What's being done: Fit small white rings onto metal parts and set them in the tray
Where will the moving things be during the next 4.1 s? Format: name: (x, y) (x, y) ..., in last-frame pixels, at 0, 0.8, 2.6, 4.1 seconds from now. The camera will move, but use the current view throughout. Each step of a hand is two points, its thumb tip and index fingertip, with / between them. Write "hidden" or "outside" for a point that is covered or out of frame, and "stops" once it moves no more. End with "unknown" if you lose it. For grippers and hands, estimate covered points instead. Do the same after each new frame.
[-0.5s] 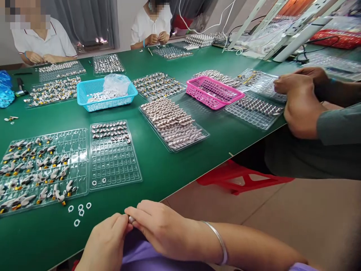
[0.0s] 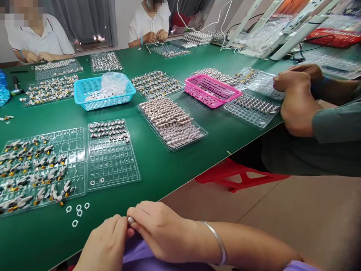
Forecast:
small white and metal earbud part: (131, 221) (125, 222) (114, 214) (119, 218)
left hand: (131, 229)/(129, 241) (118, 222)/(127, 209) (114, 218)/(121, 205) (120, 221)/(116, 212)
right hand: (136, 224)/(136, 231) (124, 219)/(118, 227) (122, 214)/(111, 212) (126, 218)/(119, 218)

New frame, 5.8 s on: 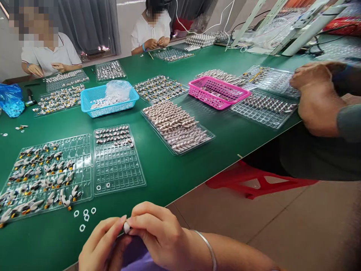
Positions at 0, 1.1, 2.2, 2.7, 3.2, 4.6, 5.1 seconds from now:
small white and metal earbud part: (126, 227) (127, 230) (126, 233) (125, 235) (127, 247) (126, 230) (126, 231)
right hand: (138, 227)/(128, 232) (131, 232)/(133, 231) (124, 236)/(132, 232) (128, 249)/(131, 233) outside/(128, 230) (128, 234)/(129, 241) (127, 234)/(124, 238)

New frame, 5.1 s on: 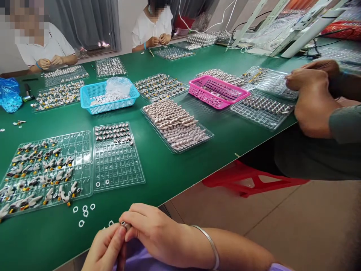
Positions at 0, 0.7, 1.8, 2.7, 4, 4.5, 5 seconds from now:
small white and metal earbud part: (125, 226) (122, 221) (122, 221) (126, 234) (134, 257) (134, 252) (133, 244)
left hand: (125, 228)/(125, 252) (122, 229)/(123, 226) (123, 225)/(128, 238) (130, 236)/(131, 260) unknown
right hand: (126, 229)/(123, 233) (123, 225)/(114, 217) (129, 224)/(118, 215) (130, 228)/(121, 235) (141, 253)/(140, 264) (138, 257)/(140, 250) (133, 251)/(135, 244)

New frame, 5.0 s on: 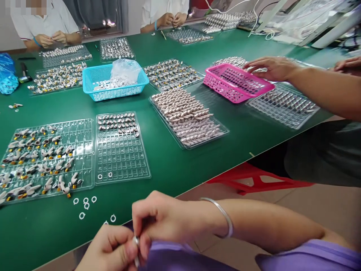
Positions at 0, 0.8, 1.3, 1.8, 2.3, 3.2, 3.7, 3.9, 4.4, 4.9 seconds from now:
small white and metal earbud part: (136, 244) (129, 223) (129, 226) (136, 244) (132, 244) (120, 243) (124, 251) (123, 251) (124, 252) (127, 247)
right hand: (136, 251)/(139, 244) (129, 226)/(124, 220) (129, 230)/(126, 225) (144, 266)/(137, 237) (129, 246)/(134, 246) (125, 248)/(120, 242) (126, 250)/(121, 253) (127, 250)/(120, 253) (127, 254)/(123, 257) (129, 244)/(123, 248)

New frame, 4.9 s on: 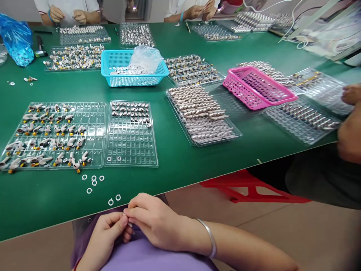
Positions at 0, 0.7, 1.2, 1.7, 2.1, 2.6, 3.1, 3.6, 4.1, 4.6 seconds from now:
small white and metal earbud part: (129, 221) (124, 212) (124, 210) (125, 209) (126, 210) (127, 210) (127, 208) (127, 214) (125, 207) (131, 216)
left hand: (132, 217)/(133, 232) (130, 214)/(132, 220) (130, 211)/(131, 222) (128, 210)/(131, 219) (128, 208)/(130, 216) (129, 209)/(131, 212) (130, 207)/(132, 209) (131, 218)/(135, 213) (129, 212)/(132, 215) (133, 215)/(134, 232)
right hand: (132, 218)/(125, 221) (127, 217)/(125, 217) (127, 220)/(123, 211) (130, 213)/(126, 214) (132, 211)/(131, 217) (132, 210)/(130, 216) (132, 208)/(132, 214) (139, 216)/(133, 219) (135, 221)/(128, 209) (134, 219)/(127, 211)

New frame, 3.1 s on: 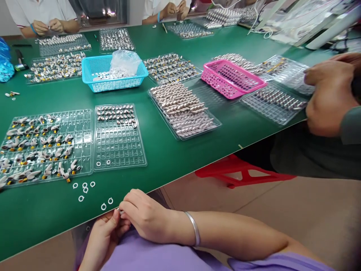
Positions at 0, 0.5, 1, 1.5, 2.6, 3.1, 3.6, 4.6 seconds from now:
small white and metal earbud part: (121, 212) (120, 218) (115, 212) (121, 220) (119, 218) (118, 220) (123, 226) (131, 235)
left hand: (123, 210)/(126, 212) (124, 222)/(128, 216) (120, 216)/(125, 218) (123, 218)/(127, 235) (120, 220)/(120, 239) (119, 225)/(122, 235) (125, 228)/(123, 251) (120, 233)/(132, 247)
right hand: (125, 211)/(126, 218) (130, 218)/(126, 222) (124, 224)/(117, 213) (123, 222)/(117, 216) (125, 218)/(116, 220) (125, 221)/(115, 222) (126, 220)/(125, 231) (128, 232)/(136, 227)

